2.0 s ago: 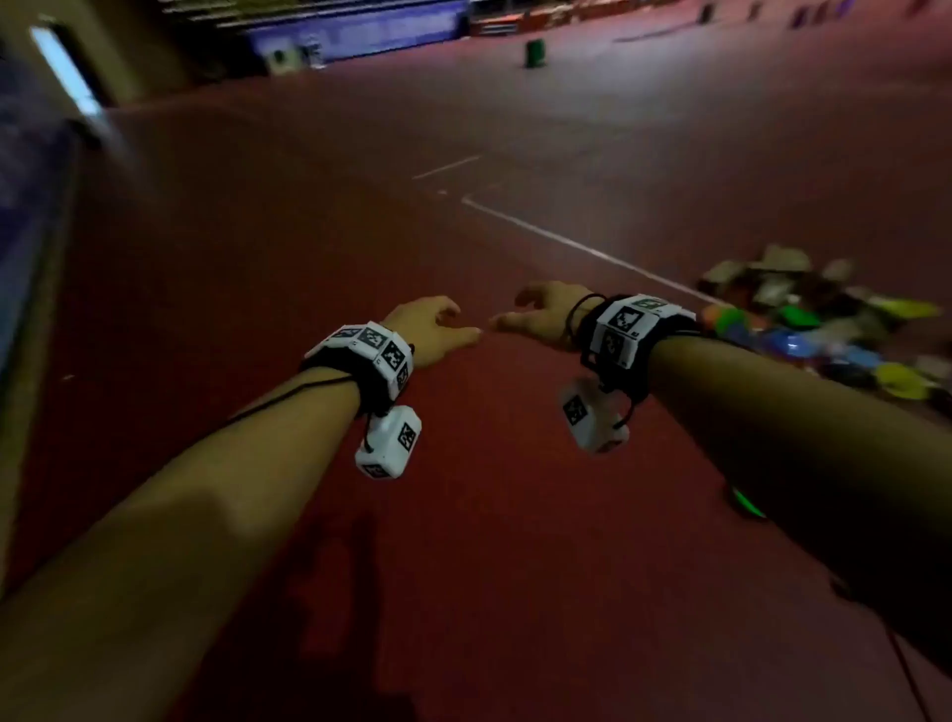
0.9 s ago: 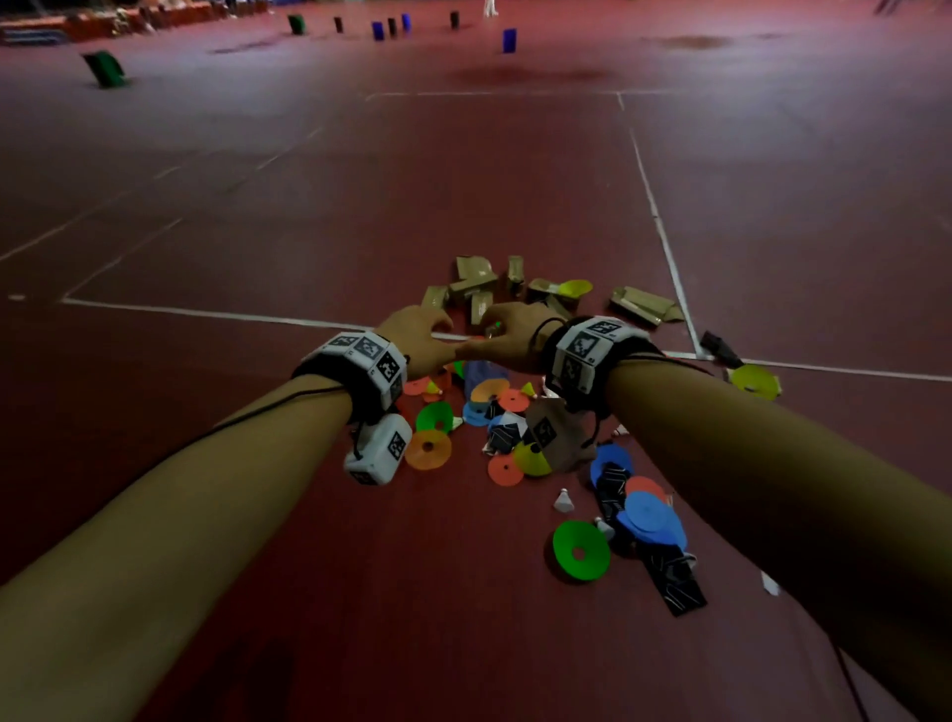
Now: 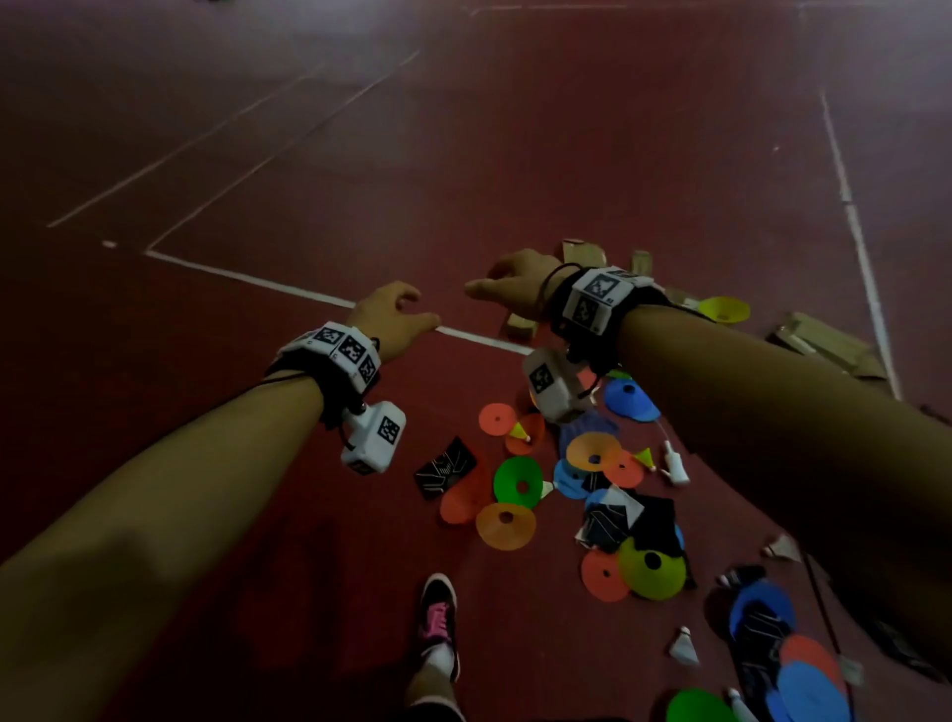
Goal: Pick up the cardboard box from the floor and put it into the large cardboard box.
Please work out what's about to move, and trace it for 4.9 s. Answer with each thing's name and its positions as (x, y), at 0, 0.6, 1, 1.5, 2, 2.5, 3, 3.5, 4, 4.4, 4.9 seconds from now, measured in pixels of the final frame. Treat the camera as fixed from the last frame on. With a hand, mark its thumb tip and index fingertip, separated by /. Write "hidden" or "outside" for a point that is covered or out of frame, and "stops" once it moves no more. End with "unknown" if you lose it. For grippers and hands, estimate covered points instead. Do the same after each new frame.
long brown cardboard box: (521, 325) (521, 325) (521, 325) (521, 325) (521, 325) (521, 325) (529, 319) (522, 310) (539, 276) (540, 271) (604, 206)
narrow taped cardboard box: (583, 284) (583, 284) (583, 284) (583, 284) (583, 284) (583, 284) (583, 284) (583, 284) (583, 284) (583, 279) (640, 193)
left hand: (441, 315)/(423, 296) (459, 222)/(456, 216) (464, 173)/(459, 168) (479, 120)/(478, 121) (532, 132)/(528, 133) (546, 196)/(544, 201) (535, 270)/(534, 274) (538, 272)/(530, 266) (546, 251)/(539, 238) (553, 243)/(549, 235) (615, 166)/(614, 157)
right hand: (465, 286)/(490, 288) (502, 210)/(517, 219) (492, 175)/(501, 185) (487, 128)/(497, 136) (546, 156)/(549, 166) (537, 221)/(543, 232) (516, 283)/(536, 296) (514, 283)/(542, 288) (566, 269)/(584, 282) (568, 274)/(582, 292) (622, 192)/(644, 203)

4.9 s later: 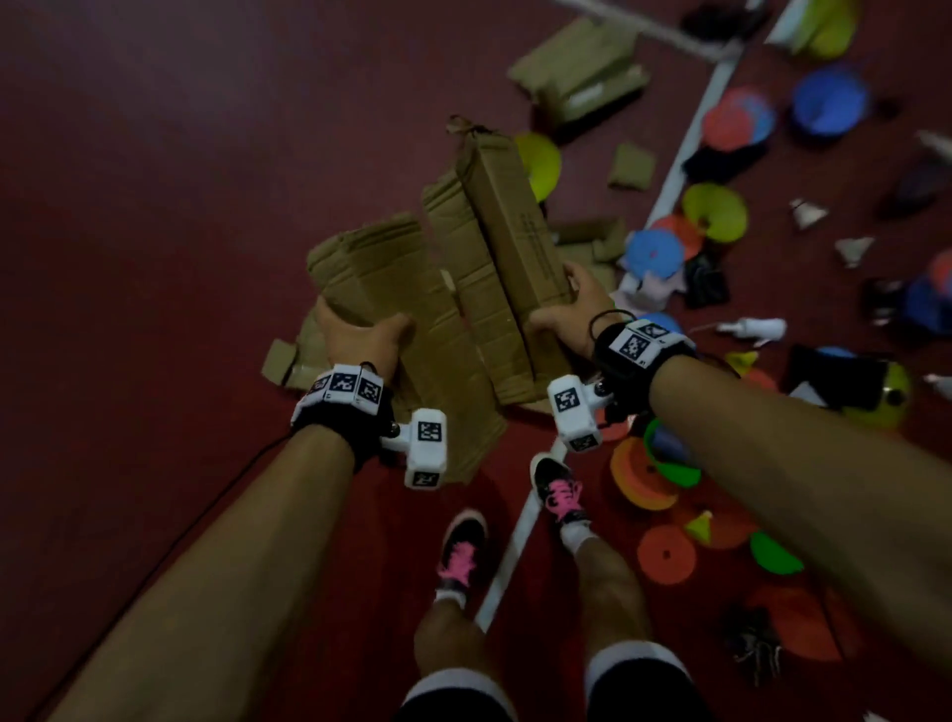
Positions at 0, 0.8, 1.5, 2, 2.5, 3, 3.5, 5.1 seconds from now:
long brown cardboard box: (414, 339) hidden hidden hidden hidden hidden hidden outside
narrow taped cardboard box: (500, 268) hidden hidden hidden hidden hidden hidden outside

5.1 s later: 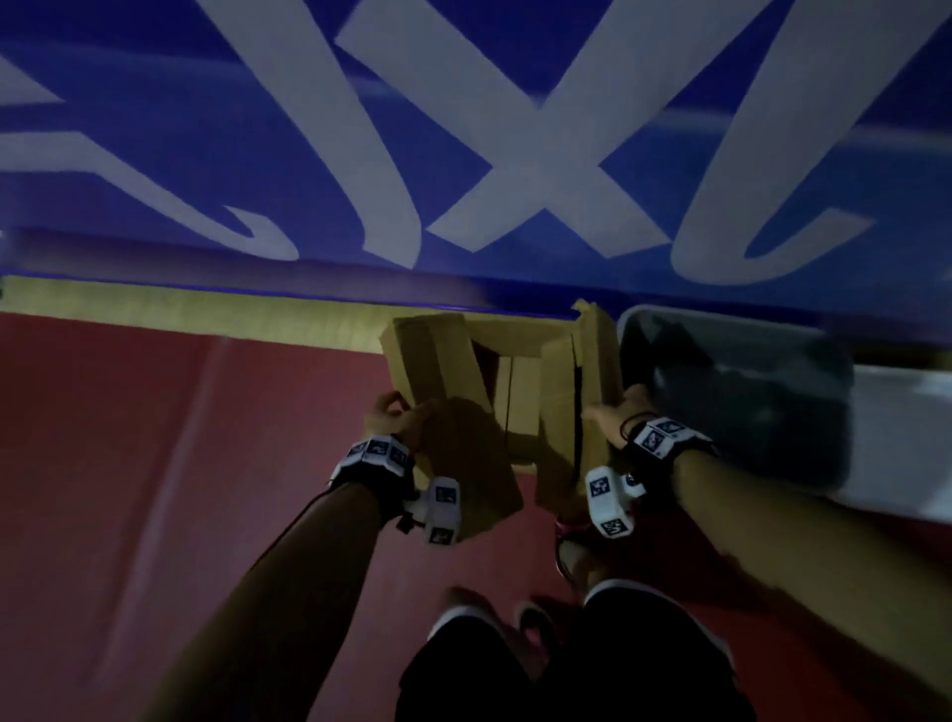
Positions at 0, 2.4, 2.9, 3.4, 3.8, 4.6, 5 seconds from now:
long brown cardboard box: (452, 417) (527, 388) (527, 388) (527, 388) hidden hidden hidden
narrow taped cardboard box: (577, 411) (554, 396) (554, 396) (554, 396) hidden hidden hidden
left hand: (436, 401)/(402, 396) (492, 375)/(498, 379) unknown
right hand: (574, 411)/(622, 398) (537, 389)/(531, 394) (609, 343)/(604, 348) outside unknown

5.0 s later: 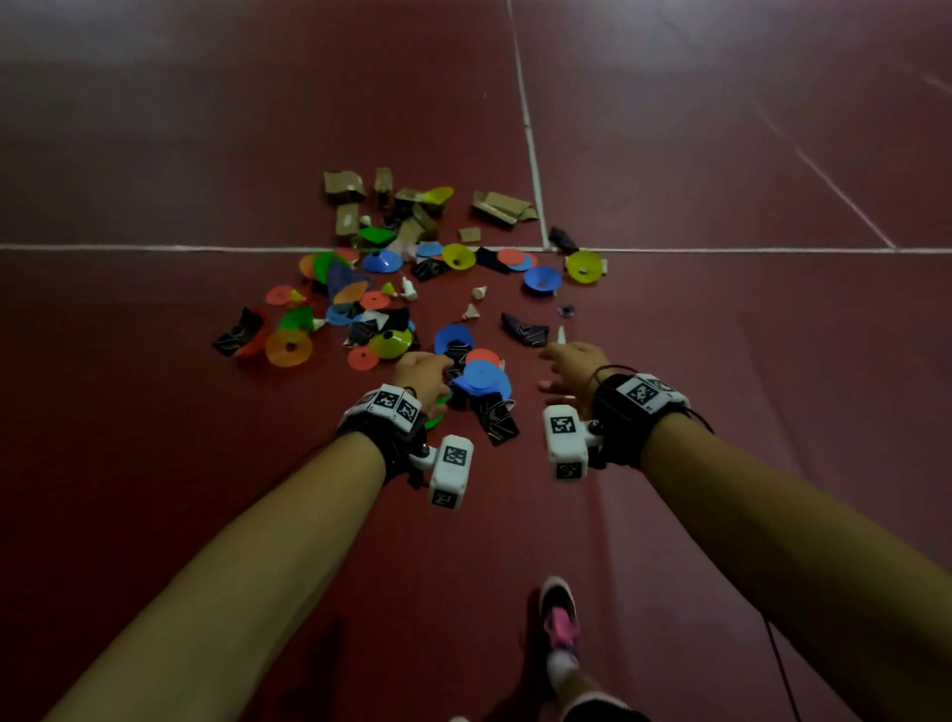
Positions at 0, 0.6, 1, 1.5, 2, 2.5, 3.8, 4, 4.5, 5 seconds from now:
left hand: (447, 359)/(446, 363) (503, 198)/(504, 203) (567, 141)/(568, 149) (625, 118)/(624, 125) (590, 82)/(591, 86) (550, 61)/(550, 64) unknown
right hand: (536, 353)/(539, 356) (581, 184)/(580, 189) (639, 138)/(636, 140) (684, 115)/(687, 110) (643, 57)/(643, 59) (579, 37)/(579, 43) unknown

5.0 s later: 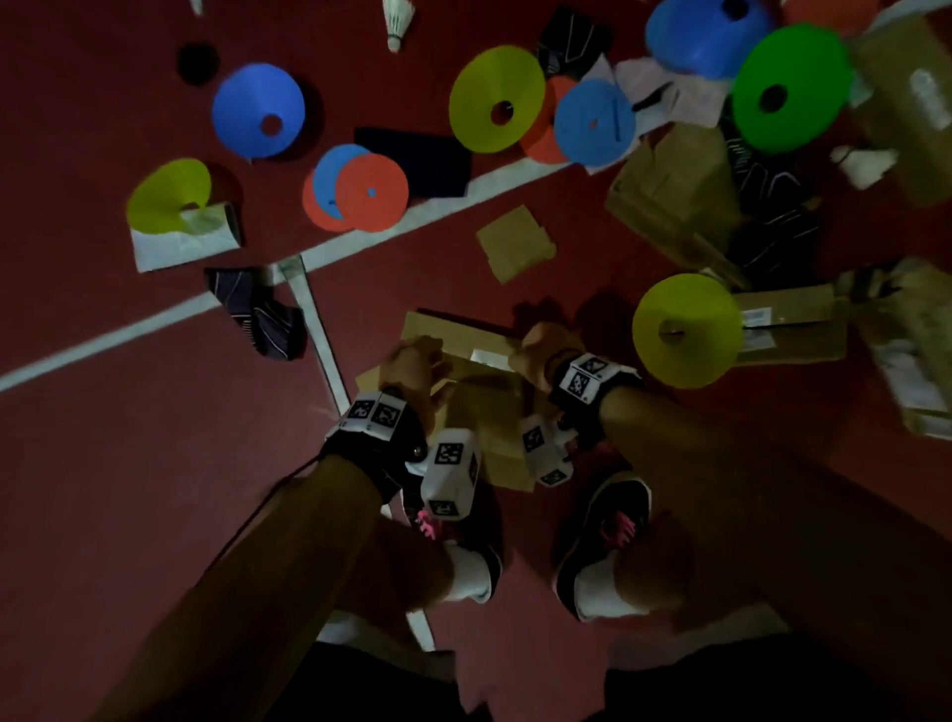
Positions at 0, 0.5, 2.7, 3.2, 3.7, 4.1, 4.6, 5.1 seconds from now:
open cardboard box with a white strip label: (476, 395) (488, 366) (593, 263) (557, 214) (545, 240) (459, 188) outside hidden
cardboard box with a small barcode label: (785, 325) (785, 325) (785, 325) (695, 320) (640, 337) (589, 261) hidden hidden
left hand: (437, 344)/(447, 340) (458, 275)/(457, 273) (596, 302)/(591, 293) (593, 266)/(548, 235) (562, 277)/(531, 242) (462, 226)/(405, 175) unknown

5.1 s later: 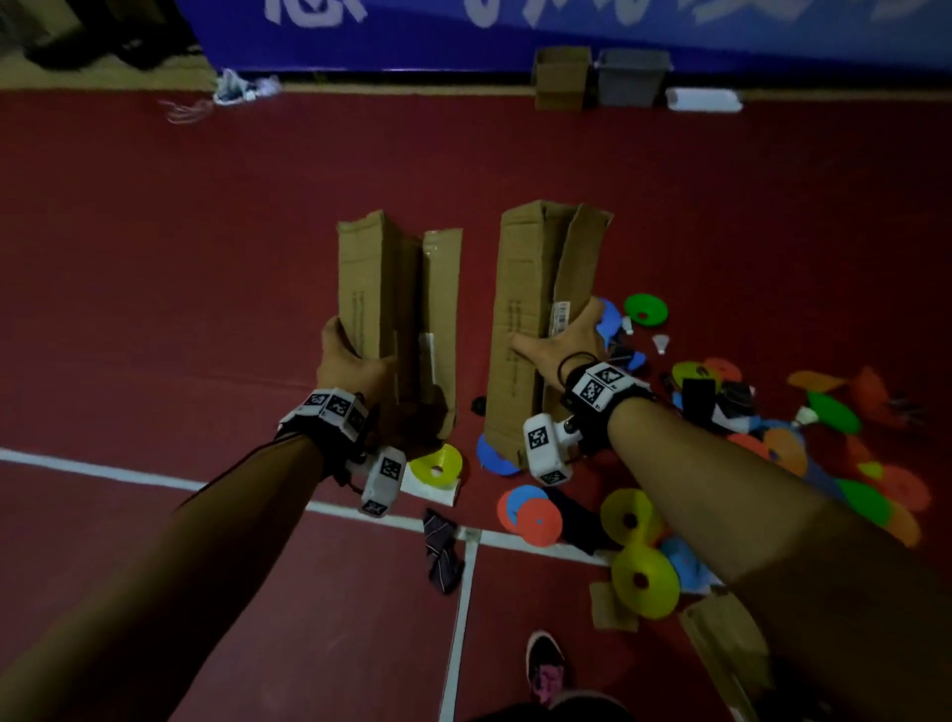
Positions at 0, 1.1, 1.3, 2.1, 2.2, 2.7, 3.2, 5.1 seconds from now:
open cardboard box with a white strip label: (399, 327) (288, 136) (332, 113) (399, 1) outside outside outside hidden
cardboard box with a small barcode label: (541, 327) (337, 106) (379, 93) outside outside outside outside hidden
left hand: (397, 350)/(350, 315) (277, 145)/(257, 131) (325, 119)/(309, 110) (395, 5)/(386, 1) outside outside outside unknown
right hand: (514, 332)/(599, 300) (341, 127)/(401, 115) (378, 108)/(433, 107) outside outside outside outside unknown

